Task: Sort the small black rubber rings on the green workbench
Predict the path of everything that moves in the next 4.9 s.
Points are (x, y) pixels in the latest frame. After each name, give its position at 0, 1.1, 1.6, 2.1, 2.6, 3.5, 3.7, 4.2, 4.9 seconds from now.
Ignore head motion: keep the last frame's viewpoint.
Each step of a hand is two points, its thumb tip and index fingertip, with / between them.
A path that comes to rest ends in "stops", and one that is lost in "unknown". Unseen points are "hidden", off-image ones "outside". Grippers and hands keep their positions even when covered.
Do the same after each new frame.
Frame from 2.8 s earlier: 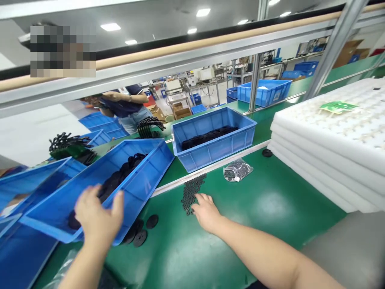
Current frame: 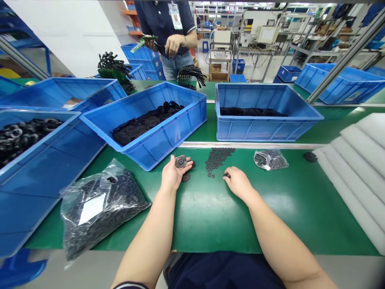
black plastic disc: (180, 162) (214, 175) (218, 170) (196, 161) (198, 164) (231, 176) (229, 170) (199, 181) (186, 162)
black plastic disc: (185, 177) (185, 177) (185, 177) (188, 170) (190, 165) hidden hidden hidden hidden
left hand: (175, 153)/(184, 157) (213, 172)/(213, 177) (211, 171)/(211, 172) (193, 163)/(188, 160) (197, 164)/(190, 166) (217, 177)/(213, 178) (207, 169)/(205, 169) (193, 186)/(185, 179) (188, 159)/(185, 159)
right hand: (225, 177)/(224, 177) (214, 177)/(211, 176) (210, 177)/(210, 174) (213, 180)/(213, 177) (212, 178)/(212, 177) (210, 177)/(208, 177) (211, 179)/(209, 171) (215, 178)/(215, 166) (219, 175)/(217, 168)

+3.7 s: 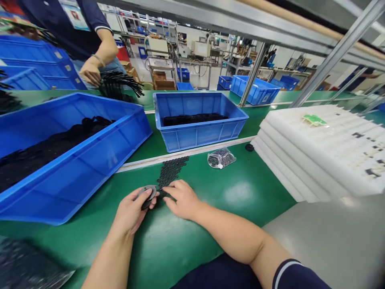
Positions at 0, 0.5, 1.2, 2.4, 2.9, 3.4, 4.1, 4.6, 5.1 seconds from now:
black plastic disc: (148, 195) (138, 214) (122, 194) (151, 194) (153, 193) (160, 203) (143, 195) hidden hidden
left hand: (153, 191)/(153, 191) (144, 216)/(131, 211) (124, 188)/(121, 188) (150, 188)/(152, 185) (152, 190)/(155, 183) (164, 194)/(169, 191) (152, 190)/(146, 188) (31, 134)/(1, 135) outside
right hand: (164, 199)/(160, 191) (171, 195)/(169, 182) (175, 190)/(172, 182) (177, 190)/(176, 192) (177, 187)/(176, 189) (164, 196)/(162, 199) (179, 181)/(175, 180) (178, 183)/(173, 183) (177, 183)/(172, 185)

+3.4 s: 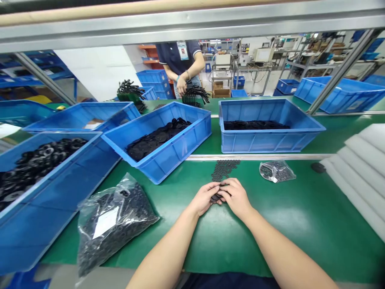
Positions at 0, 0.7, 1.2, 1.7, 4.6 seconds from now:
black plastic disc: (217, 193) (206, 182) hidden hidden hidden
left hand: (222, 187)/(224, 186) (213, 180)/(208, 177) (162, 127)/(153, 126) (131, 192)/(126, 193) (133, 194)/(132, 193)
right hand: (221, 189)/(218, 191) (231, 180)/(228, 178) (230, 181)/(226, 181) stops

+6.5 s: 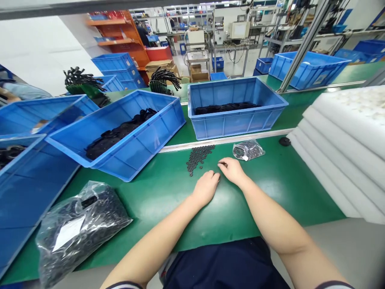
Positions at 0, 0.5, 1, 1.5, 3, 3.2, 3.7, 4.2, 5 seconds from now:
handful of small black rubber rings: (160, 187) (221, 178) (221, 181) (220, 180) (221, 183) stops
left hand: (218, 180)/(219, 179) (224, 182)/(223, 176) (227, 186)/(223, 167) (228, 190)/(220, 167) (228, 201)/(228, 182) (223, 191)/(221, 176) (222, 189)/(218, 174) (223, 191)/(217, 174) (225, 187)/(219, 168)
right hand: (220, 165)/(217, 165) (221, 163)/(219, 162) (227, 171)/(227, 172) (223, 174)/(225, 173) (227, 163)/(228, 164) (227, 166)/(227, 166) (226, 165)/(228, 166) (224, 171)/(221, 171) (227, 169)/(226, 171)

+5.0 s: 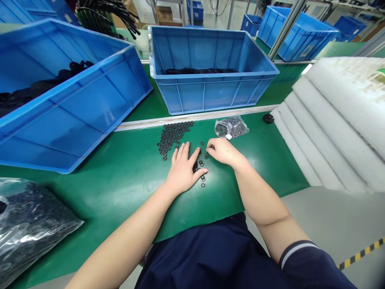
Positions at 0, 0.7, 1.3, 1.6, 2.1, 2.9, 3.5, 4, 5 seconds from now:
small clear bag of parts: (231, 128) (231, 128) (231, 128) (231, 128) (233, 125) (233, 126) (242, 129) (239, 130) (235, 133)
left hand: (207, 170)/(199, 149) (206, 169)/(198, 147) (205, 169)/(197, 149) (205, 168)/(197, 149) (204, 168)/(196, 151) (208, 172)/(202, 151) (206, 172)/(198, 150) (196, 163)/(193, 150) (201, 167)/(200, 164)
right hand: (208, 150)/(208, 152) (211, 147)/(209, 149) (200, 151)/(198, 151) (201, 151)/(199, 152) (219, 134)/(218, 131) (221, 137)/(218, 135) (227, 135)/(226, 129) (223, 138)/(220, 134) (219, 141)/(216, 141)

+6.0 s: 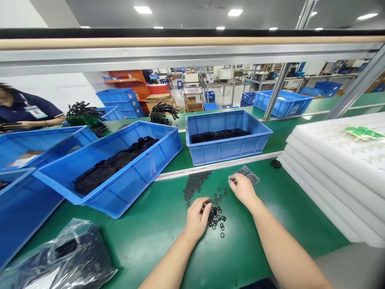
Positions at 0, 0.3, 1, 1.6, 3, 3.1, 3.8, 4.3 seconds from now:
left hand: (209, 204)/(211, 200) (211, 206)/(215, 201) (209, 202)/(208, 204) (209, 202)/(208, 202) (214, 197)/(216, 196) (214, 197)/(216, 196) (216, 198)/(216, 194) (213, 197)/(213, 196)
right hand: (231, 182)/(230, 182) (214, 204)/(212, 203) (228, 201)/(226, 202) (228, 186)/(224, 186) (225, 187)/(224, 189) stops

